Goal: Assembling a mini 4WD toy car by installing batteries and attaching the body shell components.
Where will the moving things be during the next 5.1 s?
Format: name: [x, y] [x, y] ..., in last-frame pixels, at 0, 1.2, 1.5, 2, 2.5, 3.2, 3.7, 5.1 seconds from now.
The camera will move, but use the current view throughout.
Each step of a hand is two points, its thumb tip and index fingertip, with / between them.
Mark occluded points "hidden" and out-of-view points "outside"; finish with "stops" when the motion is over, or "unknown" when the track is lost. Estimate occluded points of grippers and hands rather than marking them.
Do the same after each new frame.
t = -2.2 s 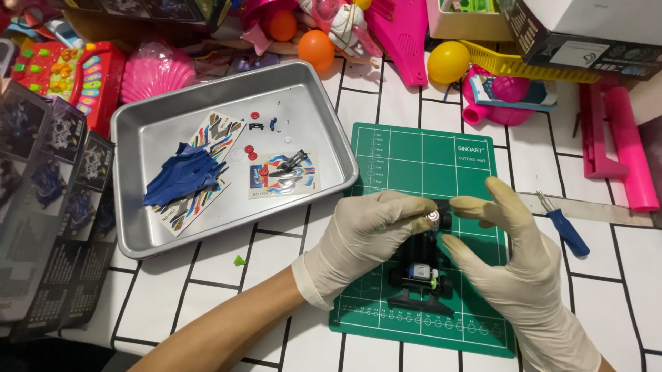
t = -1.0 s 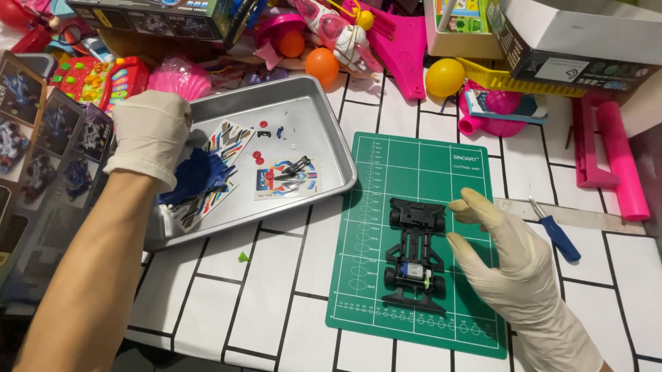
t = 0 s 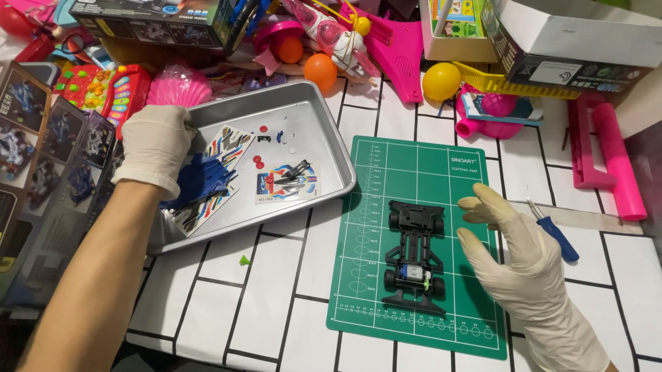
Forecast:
black battery holder clip: [296, 172] [296, 172] [296, 172] [296, 172] [293, 171] [426, 235] [416, 232] [414, 234]
left hand: [190, 132]/[188, 116] [233, 139]/[239, 126] [282, 149]/[289, 145] [299, 176]/[295, 157] [288, 178]/[295, 165] [404, 245]/[421, 232] [389, 236]/[409, 211] [391, 246]/[402, 232]
right hand: [464, 229]/[480, 187] [465, 225]/[476, 193] [473, 216]/[480, 198] [476, 222]/[486, 204] [476, 217]/[479, 199] [435, 243]/[438, 235] [429, 241]/[429, 237] [428, 241]/[426, 240]

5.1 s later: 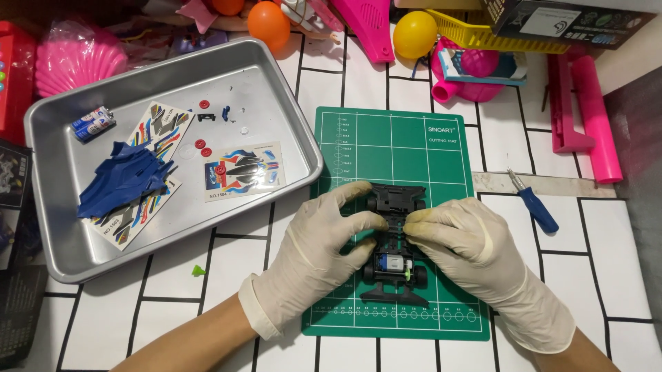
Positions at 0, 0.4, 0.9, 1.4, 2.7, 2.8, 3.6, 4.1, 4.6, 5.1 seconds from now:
small blue plastic nose piece: [225, 113] [225, 113] [225, 113] [225, 113] [225, 113] [225, 113] [298, 152] [361, 186] [412, 248] [415, 265]
left hand: [370, 239]/[381, 224] [372, 236]/[387, 220] [369, 231]/[388, 213] [376, 231]/[387, 221] [204, 140]/[208, 116] [175, 132]/[182, 112] [222, 100]/[228, 92] [365, 203]/[363, 157] [413, 251]/[424, 210] [172, 194]/[141, 140]
right hand: [411, 230]/[408, 230] [416, 226]/[408, 227] [425, 219]/[419, 218] [422, 226]/[409, 224] [432, 220]/[427, 212] [430, 222]/[427, 214] [431, 224]/[426, 217] [422, 235]/[423, 223] [416, 256]/[421, 245] [413, 271]/[433, 277]

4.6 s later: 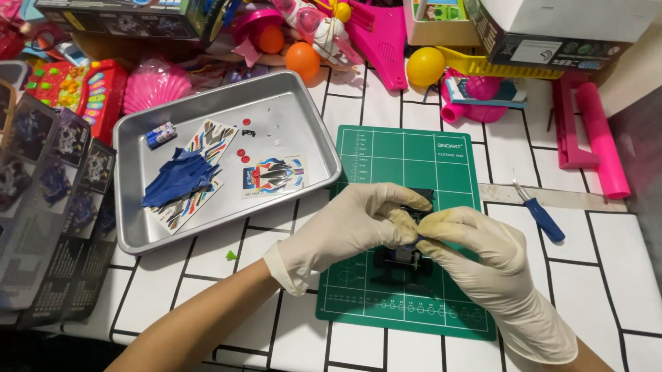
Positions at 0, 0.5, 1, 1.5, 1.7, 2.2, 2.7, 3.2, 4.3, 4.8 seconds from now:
small blue plastic nose piece: [417, 240] [418, 254] [416, 238] [433, 215] [431, 227] [438, 223] stops
blue car body shell: [180, 177] [194, 168] [199, 149] [381, 185] [373, 185] [379, 188] [384, 190] [382, 194] [381, 198] [380, 200]
left hand: [415, 239]/[428, 208] [215, 191]/[196, 147] [227, 166]/[210, 122] [380, 191]/[385, 149] [360, 197]/[370, 153] [370, 219]/[361, 151] [372, 219]/[368, 152] [373, 223]/[365, 150] [371, 223]/[368, 157] [372, 224]/[362, 159]
right hand: [418, 244]/[422, 233] [415, 256]/[432, 260] [417, 255]/[420, 247] [433, 236]/[435, 225] [429, 236]/[434, 226] [432, 235]/[442, 221] [431, 238]/[442, 213] [432, 238]/[444, 214] [437, 240]/[445, 209] [434, 242]/[447, 207]

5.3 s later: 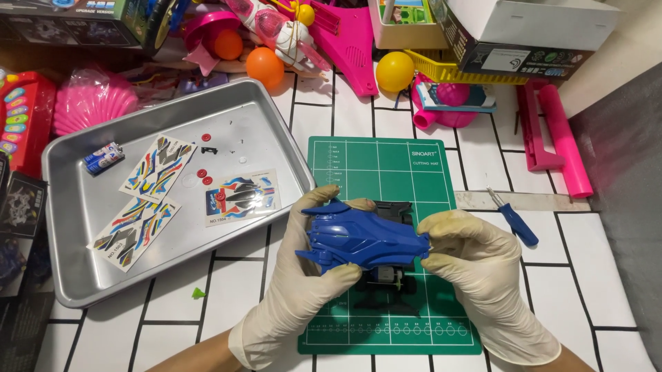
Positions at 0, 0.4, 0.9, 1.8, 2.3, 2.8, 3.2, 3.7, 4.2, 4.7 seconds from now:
blue car body shell: [363, 237] [362, 236] [361, 236] [362, 240] [362, 236] [388, 228] [393, 256] [376, 231] stops
left hand: [357, 270]/[336, 193] [356, 269]/[338, 191] [358, 269]/[339, 193] [365, 270]/[343, 198] [364, 269]/[342, 194] [337, 224]/[351, 189] [371, 266]/[385, 219] [369, 253]/[367, 202] [371, 258]/[365, 209] [371, 258]/[365, 209]
right hand: [422, 263]/[434, 236] [419, 265]/[430, 236] [418, 261]/[426, 234] [415, 263]/[419, 235] [417, 259]/[420, 230] [435, 216]/[439, 192] [426, 224]/[422, 202] [393, 289]/[401, 215] [385, 304]/[388, 222] [382, 297]/[382, 224]

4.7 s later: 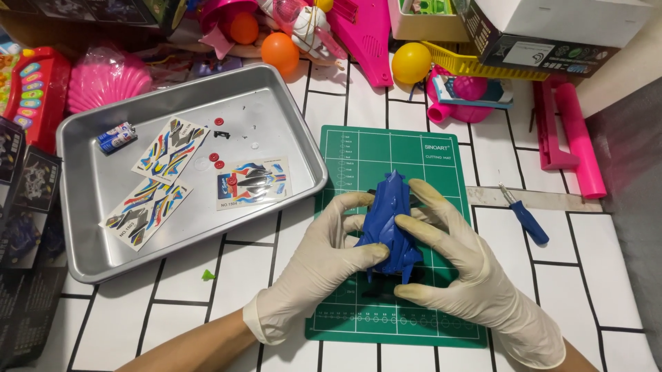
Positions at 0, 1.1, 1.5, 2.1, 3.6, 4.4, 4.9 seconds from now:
blue car body shell: [389, 227] [434, 207] [445, 206] [415, 234] [389, 241] stops
black mini 4WD chassis: [387, 273] [396, 249] [395, 249] [386, 244] stops
left hand: [386, 250]/[379, 202] [375, 241]/[372, 194] [389, 237]/[370, 184] [388, 241]/[368, 175] [374, 237]/[375, 190] [375, 235]/[372, 181] [388, 254]/[361, 184]
right hand: [393, 290]/[397, 218] [454, 259]/[445, 192] [491, 228]/[444, 185] [445, 287]/[420, 210] [395, 293]/[404, 236] [398, 291]/[401, 231] [398, 292]/[399, 228]

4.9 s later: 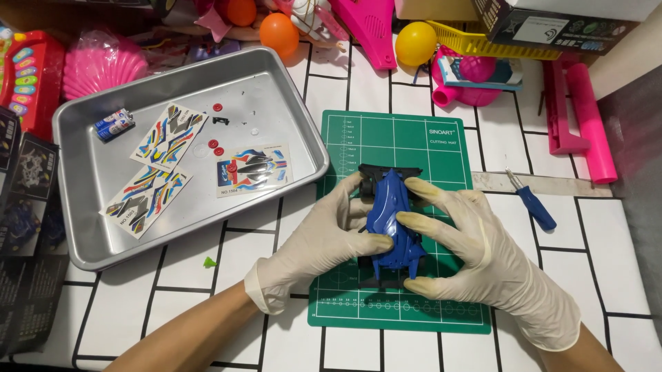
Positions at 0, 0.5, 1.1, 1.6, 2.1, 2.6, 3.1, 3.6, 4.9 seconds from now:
small black body latch: [220, 120] [220, 120] [220, 120] [220, 120] [220, 120] [220, 120] [220, 120] [220, 120] [401, 235]
left hand: [390, 241]/[363, 170] [390, 236]/[363, 159] [391, 238]/[357, 151] [382, 241]/[364, 162] [380, 238]/[370, 175] [386, 234]/[372, 183] [387, 236]/[366, 188] [197, 127]/[198, 110] [391, 238]/[394, 225]
right hand: [401, 278]/[402, 215] [403, 279]/[400, 213] [406, 278]/[393, 211] [401, 282]/[390, 211] [398, 278]/[389, 211] [399, 278]/[388, 211] [401, 283]/[389, 210] [420, 285]/[412, 204] [411, 247]/[420, 238]

